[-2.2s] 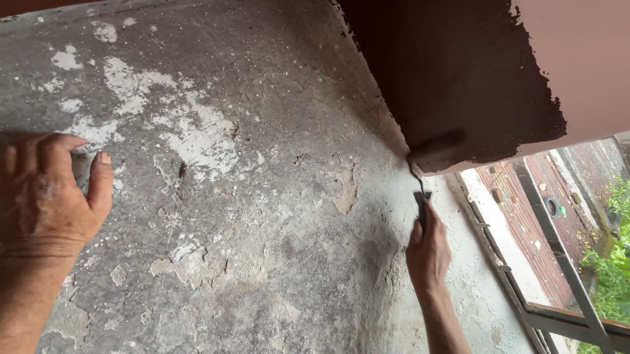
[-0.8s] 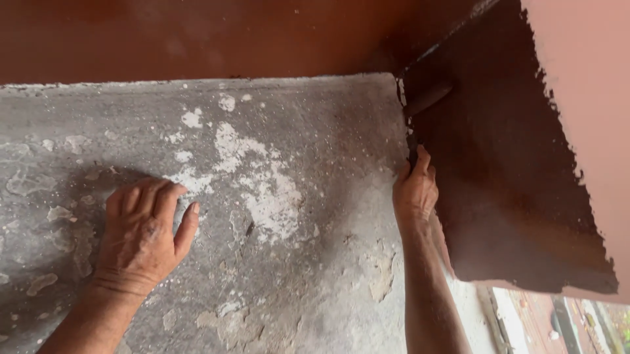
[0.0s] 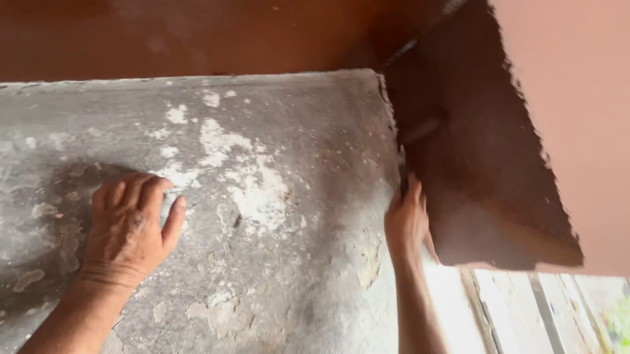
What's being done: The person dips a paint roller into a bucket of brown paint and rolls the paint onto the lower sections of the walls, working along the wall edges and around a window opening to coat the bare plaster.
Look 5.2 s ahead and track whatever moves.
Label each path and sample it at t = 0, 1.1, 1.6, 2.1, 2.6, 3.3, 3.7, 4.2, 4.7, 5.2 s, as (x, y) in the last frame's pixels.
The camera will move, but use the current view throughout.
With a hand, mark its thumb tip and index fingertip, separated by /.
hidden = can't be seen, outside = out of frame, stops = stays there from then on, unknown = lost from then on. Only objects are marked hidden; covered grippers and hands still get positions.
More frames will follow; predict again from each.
small paint roller: (420, 131) (480, 273) (456, 272) (452, 277) (531, 281) (470, 279) (513, 279) (450, 281) (511, 315) (515, 308)
left hand: (181, 204)/(165, 184) (181, 191)/(160, 179) (173, 193)/(160, 175) (167, 189)/(152, 173) (164, 184)/(147, 169) (163, 182)/(149, 165) (162, 188)/(147, 170) (186, 229)/(179, 219) outside/(364, 338) outside/(370, 339)
right hand: (399, 192)/(416, 174) (440, 342)/(461, 327) (421, 331)/(408, 312) (424, 310)/(414, 293) (483, 331)/(464, 302) (441, 319)/(427, 297) (466, 326)/(448, 303) (424, 320)/(412, 304) outside outside

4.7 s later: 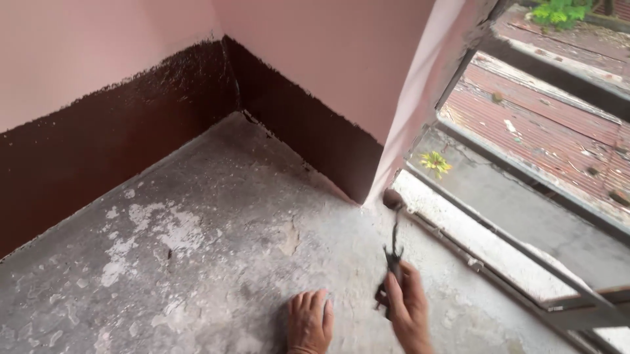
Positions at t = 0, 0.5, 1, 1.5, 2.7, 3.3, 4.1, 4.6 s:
small paint roller: (394, 202) (414, 195) (398, 167) (396, 157) (381, 205) (380, 206) (393, 167) (391, 167)
left hand: (326, 304)/(321, 291) (341, 304)/(333, 291) (337, 310)/(330, 297) (337, 311)/(330, 297) (342, 309)/(334, 296) (341, 309)/(333, 296) stops
right hand: (394, 276)/(392, 267) (428, 269)/(429, 250) (409, 234)/(414, 215) (411, 226)/(415, 208) (406, 257)/(408, 243) (404, 255)/(407, 244) (420, 231)/(422, 215) (418, 232)/(419, 216)

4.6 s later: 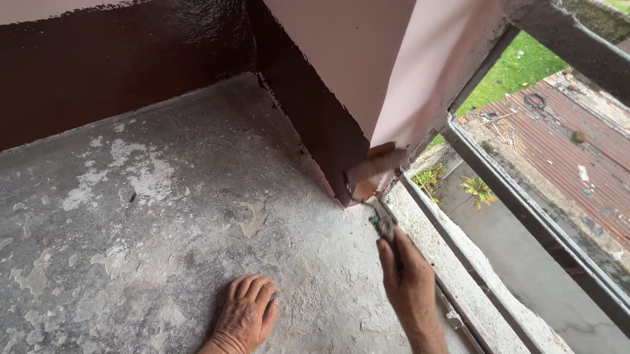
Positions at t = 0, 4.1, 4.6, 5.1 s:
left hand: (276, 302)/(273, 287) outside outside outside

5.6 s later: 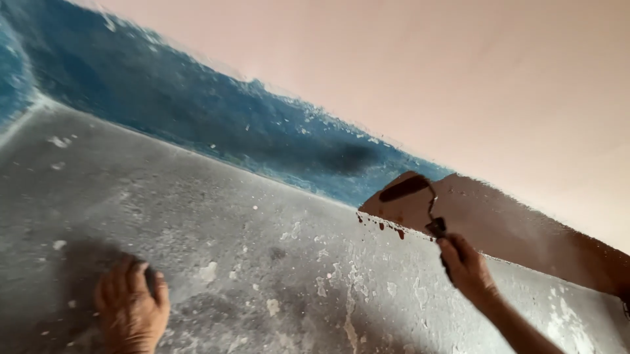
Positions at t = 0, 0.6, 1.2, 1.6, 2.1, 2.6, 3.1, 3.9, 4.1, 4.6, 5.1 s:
small paint roller: (407, 188) (399, 170) (278, 102) (155, 41) outside outside outside (218, 74) (270, 95) (386, 152) (453, 179)
left hand: (155, 272)/(139, 263) (155, 271)/(134, 260) (160, 260)/(141, 244) (164, 258)/(144, 241) (159, 261)/(140, 245) (159, 260)/(140, 243) (161, 261)/(142, 243) (173, 258)/(152, 242) (174, 259)/(153, 243) (165, 266)/(149, 253) (162, 270)/(148, 259)
right hand: (441, 246)/(433, 245) (442, 216)/(438, 215) (324, 152)/(334, 164) (213, 90)/(235, 107) (82, 13)/(120, 40) (65, 4)/(105, 39) outside/(99, 34) (271, 114)/(281, 133) (320, 138)/(326, 152) (431, 194)/(429, 200) (491, 225)/(485, 228)

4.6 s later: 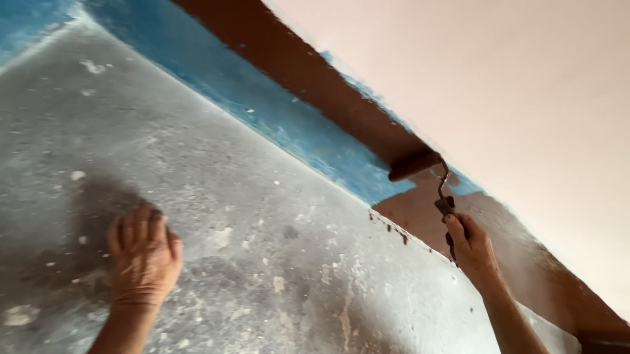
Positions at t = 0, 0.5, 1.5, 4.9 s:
small paint roller: (415, 166) (471, 207) outside (362, 181)
left hand: (174, 230)/(160, 213) (170, 232)/(158, 218) (194, 227)/(177, 207) (89, 232)/(87, 235)
right hand: (452, 219)/(446, 223) (499, 262)/(490, 262) (183, 9)/(208, 21) (351, 219)/(352, 214)

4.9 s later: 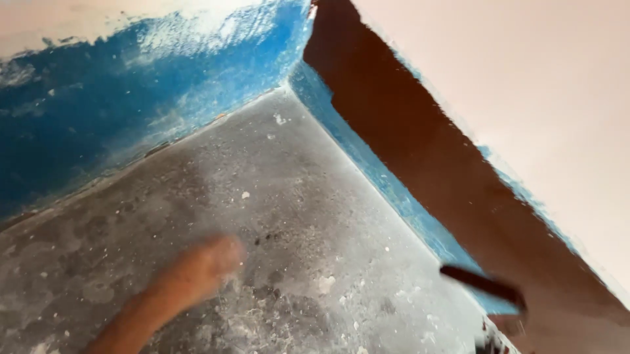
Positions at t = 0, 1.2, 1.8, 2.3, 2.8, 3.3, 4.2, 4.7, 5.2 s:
small paint roller: (482, 285) (298, 102) (303, 93) (388, 190) (486, 300) (372, 171) (428, 224) (486, 290) (506, 289)
left hand: (239, 277)/(236, 278) (193, 233)/(186, 218) (193, 231)/(185, 216) (193, 232)/(186, 221) (184, 238)/(173, 233) (179, 239)/(169, 236) (163, 241)/(163, 240) (168, 232)/(163, 231) (187, 216)/(178, 210)
right hand: (465, 327)/(465, 320) (321, 144)/(334, 151) (323, 137)/(334, 144) (412, 249)/(420, 250) outside (396, 233)/(405, 231) (458, 301)/(450, 300) outside outside/(495, 346)

